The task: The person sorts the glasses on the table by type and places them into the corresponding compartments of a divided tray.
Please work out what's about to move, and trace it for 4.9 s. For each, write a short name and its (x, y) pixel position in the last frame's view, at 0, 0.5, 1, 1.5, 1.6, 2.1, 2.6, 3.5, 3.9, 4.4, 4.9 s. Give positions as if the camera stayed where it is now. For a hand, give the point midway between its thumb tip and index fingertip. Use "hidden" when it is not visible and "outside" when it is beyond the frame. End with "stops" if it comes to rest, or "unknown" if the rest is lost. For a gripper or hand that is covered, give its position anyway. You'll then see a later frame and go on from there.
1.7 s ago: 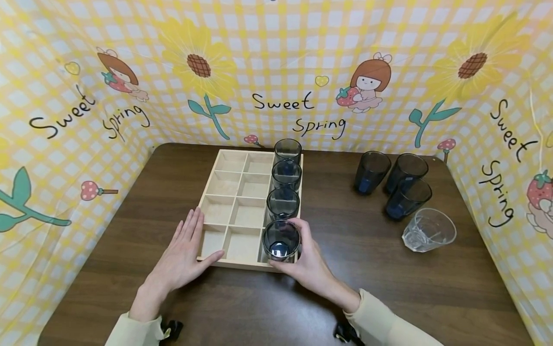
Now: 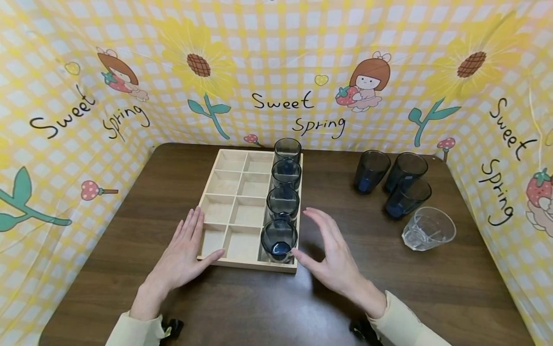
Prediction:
dark smoky tall glass: (371, 172) (371, 172) (371, 172) (371, 172) (371, 172) (371, 170) (370, 165) (347, 158) (339, 153) (326, 145) (303, 134)
right hand: (288, 229) (327, 200) (348, 187) (360, 177) (362, 175) (363, 169) (360, 161) (336, 153) (328, 146) (316, 137) (294, 126)

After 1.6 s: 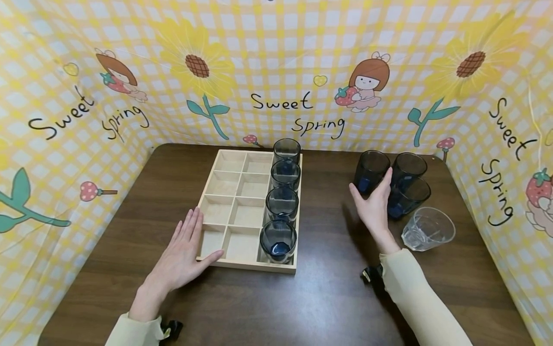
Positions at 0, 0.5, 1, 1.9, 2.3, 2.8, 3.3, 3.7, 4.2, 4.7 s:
dark smoky tall glass: (371, 171) (370, 170) (369, 165) (346, 158) (338, 153) (325, 145) (302, 134) (280, 138) (263, 140) (258, 142)
right hand: (361, 175) (362, 170) (360, 162) (335, 154) (328, 147) (315, 137) (293, 126) (272, 129) (255, 128) (248, 133)

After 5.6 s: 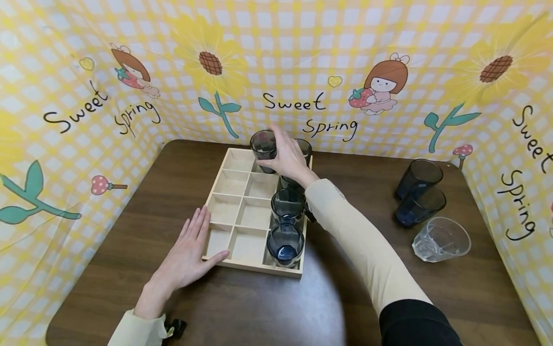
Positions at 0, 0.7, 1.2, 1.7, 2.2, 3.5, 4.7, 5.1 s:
right hand: (254, 144) (256, 148) (256, 151) (256, 149) (255, 148) (318, 115) (413, 152) (417, 158)

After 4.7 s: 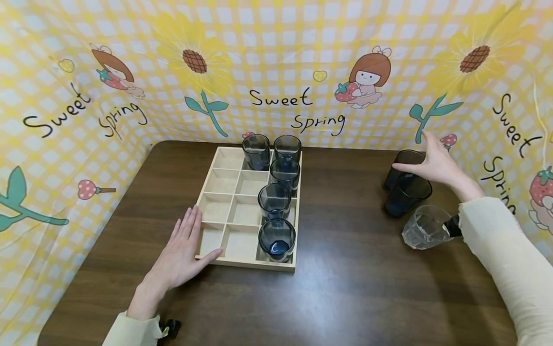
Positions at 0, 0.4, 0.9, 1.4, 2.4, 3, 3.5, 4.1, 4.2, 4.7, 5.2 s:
dark smoky tall glass: (404, 167) (404, 167) (406, 164) (406, 164) (382, 139) (352, 150) (326, 146) (285, 137) (279, 139) (260, 143) (251, 157)
right hand: (398, 145) (403, 150) (402, 153) (395, 157) (370, 127) (340, 130) (319, 124) (278, 116) (273, 117) (253, 123) (237, 143)

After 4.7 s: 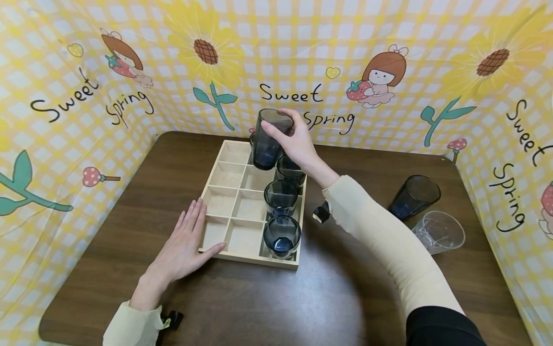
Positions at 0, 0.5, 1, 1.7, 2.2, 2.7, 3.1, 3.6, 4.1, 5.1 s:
dark smoky tall glass: (271, 138) (261, 152) (258, 160) (256, 166) stops
right hand: (263, 118) (246, 138) (241, 152) (241, 159) (242, 165) (242, 165) (242, 163) (241, 162) (242, 160) (340, 153)

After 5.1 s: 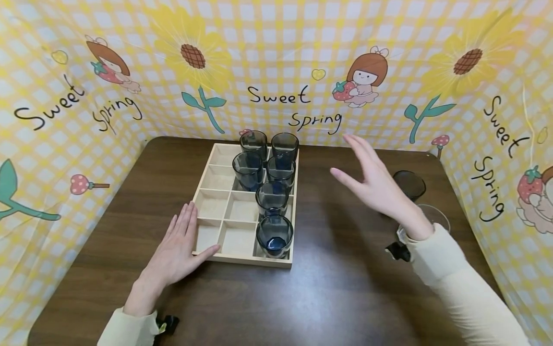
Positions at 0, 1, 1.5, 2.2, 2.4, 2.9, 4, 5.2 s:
dark smoky tall glass: (407, 186) (407, 186) (407, 186) (402, 189) (404, 186) (391, 181) (346, 177) (254, 177)
right hand: (328, 152) (390, 174) (393, 181) (389, 187) (391, 184) (377, 171) (335, 156) (243, 155)

